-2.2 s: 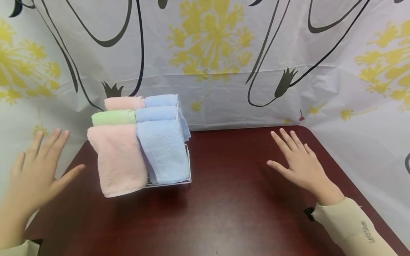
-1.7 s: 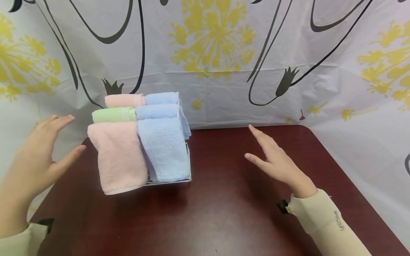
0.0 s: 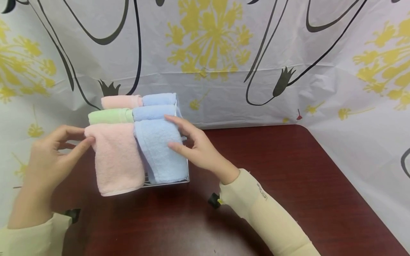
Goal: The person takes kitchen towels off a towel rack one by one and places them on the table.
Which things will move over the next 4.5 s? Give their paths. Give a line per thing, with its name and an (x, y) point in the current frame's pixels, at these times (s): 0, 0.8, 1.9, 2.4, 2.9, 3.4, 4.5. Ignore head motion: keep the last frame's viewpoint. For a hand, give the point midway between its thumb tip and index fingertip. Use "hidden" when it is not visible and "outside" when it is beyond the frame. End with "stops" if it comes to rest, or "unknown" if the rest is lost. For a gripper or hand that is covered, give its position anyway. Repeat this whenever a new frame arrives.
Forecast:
light blue towel: (162, 150) (162, 150) (163, 151) (163, 147) (161, 141) (160, 131) (198, 98)
right hand: (170, 131) (163, 129) (165, 133) (163, 131) (164, 127) (171, 114) (222, 90)

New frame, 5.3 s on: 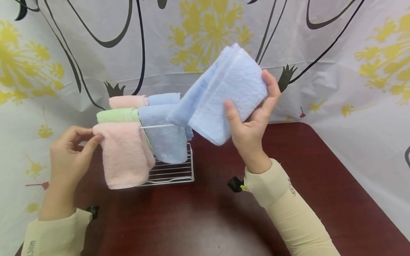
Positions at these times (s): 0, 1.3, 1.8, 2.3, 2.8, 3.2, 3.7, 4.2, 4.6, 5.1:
light blue towel: (223, 94) hidden (220, 144) (215, 145) (213, 147) (213, 150) (214, 149) stops
right hand: (249, 87) (235, 121) (223, 126) (216, 128) (216, 130) (222, 134) (222, 137) (229, 135) (228, 128) (207, 135)

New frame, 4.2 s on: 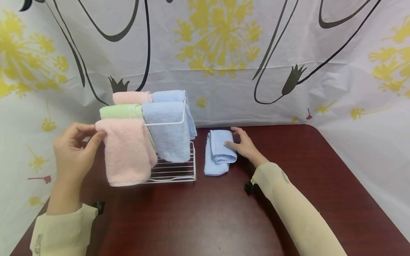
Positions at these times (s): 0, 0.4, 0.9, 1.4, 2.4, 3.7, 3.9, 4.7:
pink towel: (126, 151) (126, 151) (126, 151) (126, 151) (126, 151) (137, 152) (140, 150) (159, 139)
right hand: (233, 135) (232, 128) (211, 135) (178, 147) (137, 137) (146, 130) (151, 129) (174, 120)

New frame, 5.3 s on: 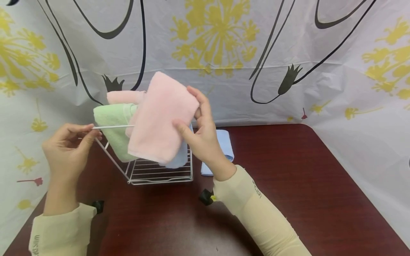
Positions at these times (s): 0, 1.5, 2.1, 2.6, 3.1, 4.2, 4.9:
pink towel: (163, 118) (216, 98) (235, 105) (238, 115) (246, 129) (245, 151) (245, 152)
right hand: (185, 104) (248, 92) (259, 100) (254, 112) (257, 123) (250, 140) (248, 145)

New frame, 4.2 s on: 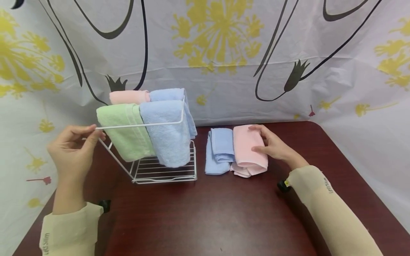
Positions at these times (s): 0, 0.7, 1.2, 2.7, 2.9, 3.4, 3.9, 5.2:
pink towel: (249, 150) (249, 151) (249, 152) (257, 141) stops
right hand: (255, 138) (253, 144) (252, 147) (229, 132) (220, 125) (198, 110) (175, 105) (167, 108)

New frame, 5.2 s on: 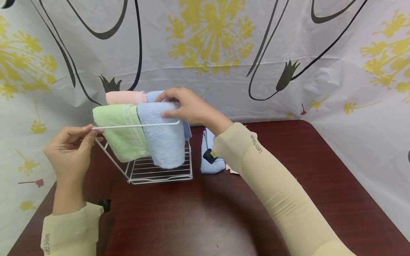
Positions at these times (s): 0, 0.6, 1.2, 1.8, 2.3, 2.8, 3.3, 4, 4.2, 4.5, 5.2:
light blue towel: (163, 134) (162, 132) (161, 128) (159, 125) (158, 125) (155, 115) (159, 108) (164, 94) (172, 84) (179, 80) (197, 77)
right hand: (162, 108) (163, 105) (163, 101) (162, 98) (161, 96) (162, 86) (169, 79) (189, 68) (201, 64) (211, 64) (235, 64)

